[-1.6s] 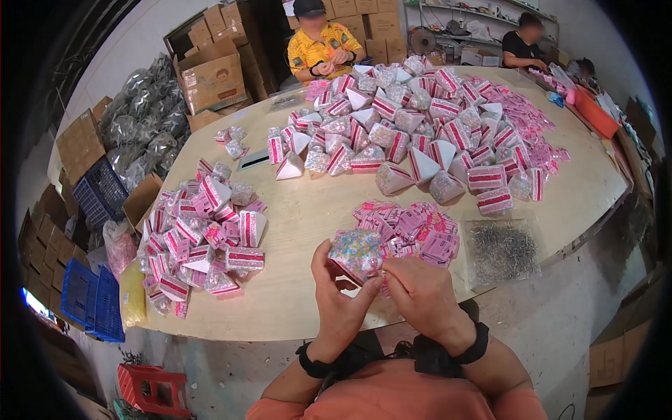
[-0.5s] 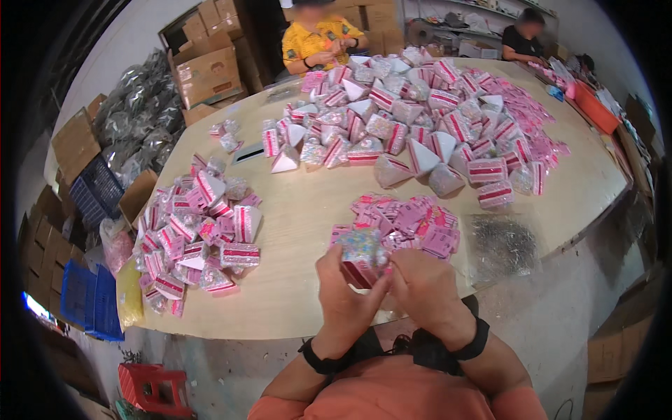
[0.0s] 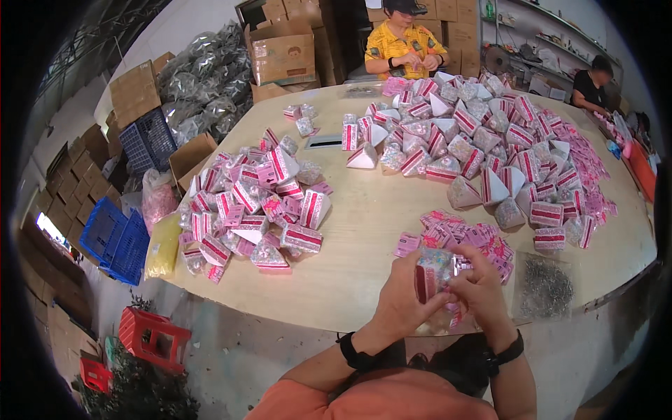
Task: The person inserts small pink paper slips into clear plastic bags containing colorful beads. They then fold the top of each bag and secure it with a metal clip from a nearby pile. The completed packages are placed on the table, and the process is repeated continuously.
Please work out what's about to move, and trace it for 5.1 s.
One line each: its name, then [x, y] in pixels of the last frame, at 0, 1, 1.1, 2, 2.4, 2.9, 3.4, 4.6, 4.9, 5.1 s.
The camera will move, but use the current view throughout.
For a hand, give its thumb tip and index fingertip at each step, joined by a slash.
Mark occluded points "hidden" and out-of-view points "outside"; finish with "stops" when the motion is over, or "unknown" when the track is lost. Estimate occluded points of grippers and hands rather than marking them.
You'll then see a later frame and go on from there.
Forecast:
wrapped cake-slice package with colorful beads: [435, 275] [250, 205] [215, 192] [215, 202] hidden hidden hidden hidden hidden hidden
pink paper tag: [406, 246] [406, 246] [406, 246] [406, 246] [406, 246] [404, 244] hidden [449, 270] stops
left hand: [444, 297]/[416, 251] [261, 209]/[237, 200] [225, 195]/[207, 190] [219, 210]/[199, 194] [315, 238]/[309, 211] [404, 254]/[402, 224] [398, 247]/[396, 238] [437, 252]/[436, 245] stops
right hand: [453, 284]/[453, 253] [525, 284]/[519, 278] [538, 278]/[533, 274] [546, 285]/[548, 282] [546, 283]/[548, 281] [555, 280]/[556, 277] [551, 283]/[547, 285] [491, 300]/[487, 301] [490, 297]/[485, 299] [496, 294]/[491, 296]

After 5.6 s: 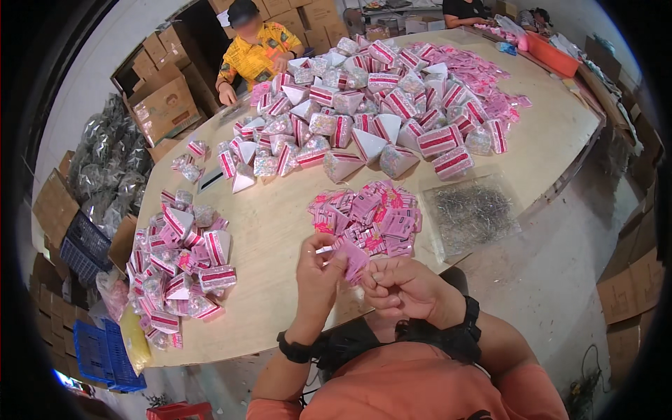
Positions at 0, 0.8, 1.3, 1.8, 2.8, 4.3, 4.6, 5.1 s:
pink paper tag: [352, 259] [351, 270] [366, 283] [383, 296] [381, 301] [375, 330] [398, 300] [408, 291]
left hand: [339, 256]/[331, 238] [340, 256]/[346, 262] [362, 270]/[361, 269] [375, 288]/[370, 247] [357, 267]/[356, 276] [357, 283]/[359, 288] [355, 259]/[356, 263] [333, 171]/[321, 149]
right hand: [376, 275]/[376, 284] [378, 260]/[372, 252] [376, 251]/[373, 252] [373, 260]/[370, 262] [372, 275]/[369, 273] [373, 301]/[364, 287] [384, 279]/[380, 266] [398, 256]/[390, 258]

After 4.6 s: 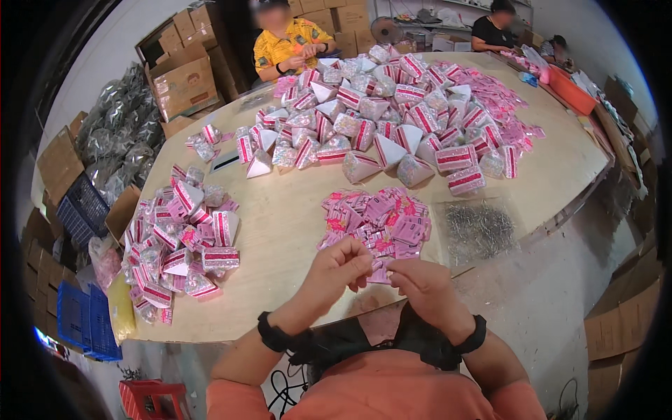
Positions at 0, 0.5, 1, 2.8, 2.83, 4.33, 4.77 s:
wrapped cake-slice package with colorful beads: [361, 166] [360, 167] [352, 167] [310, 231] [305, 228] [321, 247] [321, 249]
left hand: [369, 256]/[368, 260] [352, 171]/[344, 148] [351, 178]/[340, 155] [294, 221]/[304, 221] [285, 220]/[300, 220] [345, 267]/[293, 229] [344, 266]/[291, 230]
right hand: [393, 279]/[390, 266] [404, 262]/[396, 262] [406, 270]/[398, 266] [408, 267]/[401, 265] [408, 267]/[402, 265] [350, 272]/[353, 270] [353, 270]/[356, 270]

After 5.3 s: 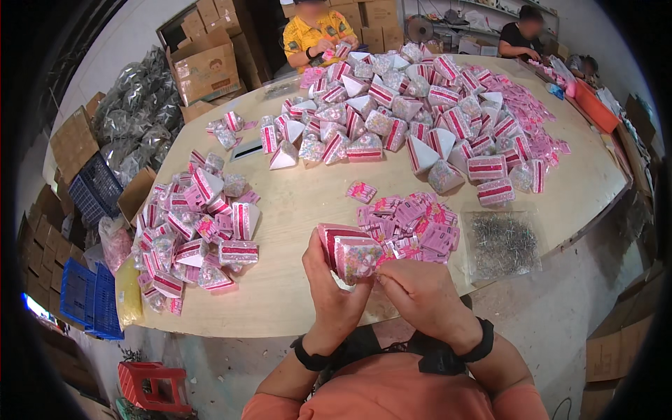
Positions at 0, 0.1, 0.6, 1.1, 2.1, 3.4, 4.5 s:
wrapped cake-slice package with colorful beads: [351, 253] [351, 253] [354, 254] [354, 255] [354, 259] [169, 179] hidden
left hand: [371, 271]/[321, 231] [371, 271]/[322, 231] [370, 274]/[324, 232] [371, 276]/[324, 231] [370, 275]/[327, 235] [158, 181]/[153, 183] [330, 269]/[328, 252]
right hand: [389, 278]/[391, 279] [389, 278]/[392, 278] [386, 281]/[389, 281] [383, 281]/[390, 281] [387, 274]/[384, 274] [427, 272]/[423, 271] [499, 240]/[502, 237]

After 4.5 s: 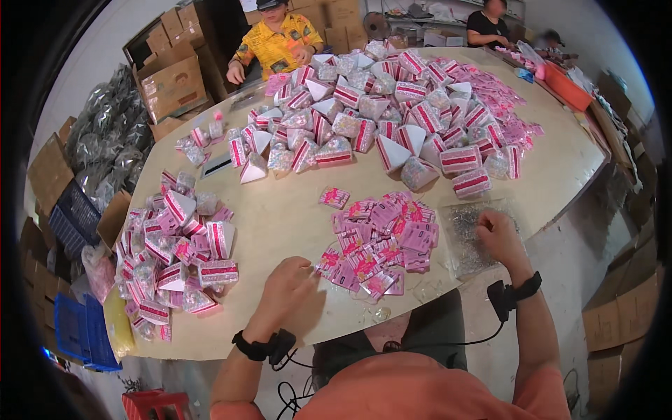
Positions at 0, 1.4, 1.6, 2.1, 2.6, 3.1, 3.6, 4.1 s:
pink paper tag: [329, 262] [322, 217] [343, 242] [374, 262] [381, 278] [382, 277] [390, 304] [391, 312]
left hand: [311, 280]/[306, 262] [305, 198]/[306, 202] [321, 221]/[324, 226] [353, 251]/[359, 250] [370, 267]/[371, 261] [357, 255]/[354, 257] [376, 275]/[379, 247] [367, 278]/[363, 276]
right hand: [480, 231]/[482, 227] [473, 221]/[470, 221] [445, 226]/[443, 223] [385, 242]/[386, 239] [385, 239]/[389, 237] [389, 245]/[380, 233] [378, 272]/[373, 281] [379, 280]/[374, 289]

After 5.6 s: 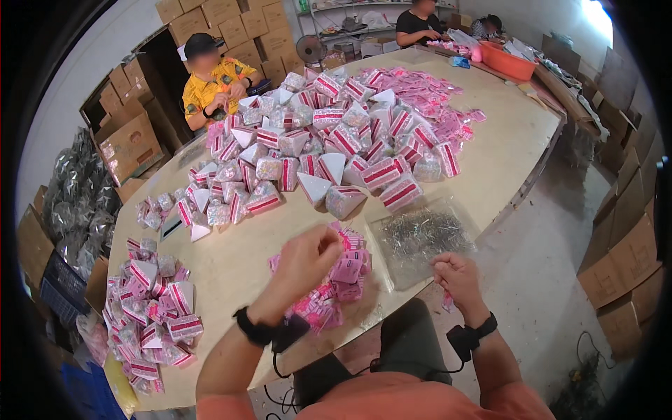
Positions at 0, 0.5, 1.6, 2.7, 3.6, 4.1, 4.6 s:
wrapped cake-slice package with colorful beads: [344, 202] [349, 200] [297, 297] [229, 315] [231, 314] [238, 312] [244, 311]
pink paper tag: [448, 300] [452, 295] [358, 349] [279, 348] hidden hidden hidden
left hand: [337, 247]/[330, 240] [349, 212]/[340, 192] [256, 302]/[278, 274] [254, 331]/[216, 299] [264, 328]/[215, 302] [269, 325]/[218, 304] [274, 321]/[224, 304]
right hand: [437, 266]/[432, 264] [440, 263]/[435, 261] [324, 316]/[317, 315] [261, 331]/[256, 325] [264, 333]/[263, 329] [271, 329]/[268, 323] [272, 325]/[273, 320]

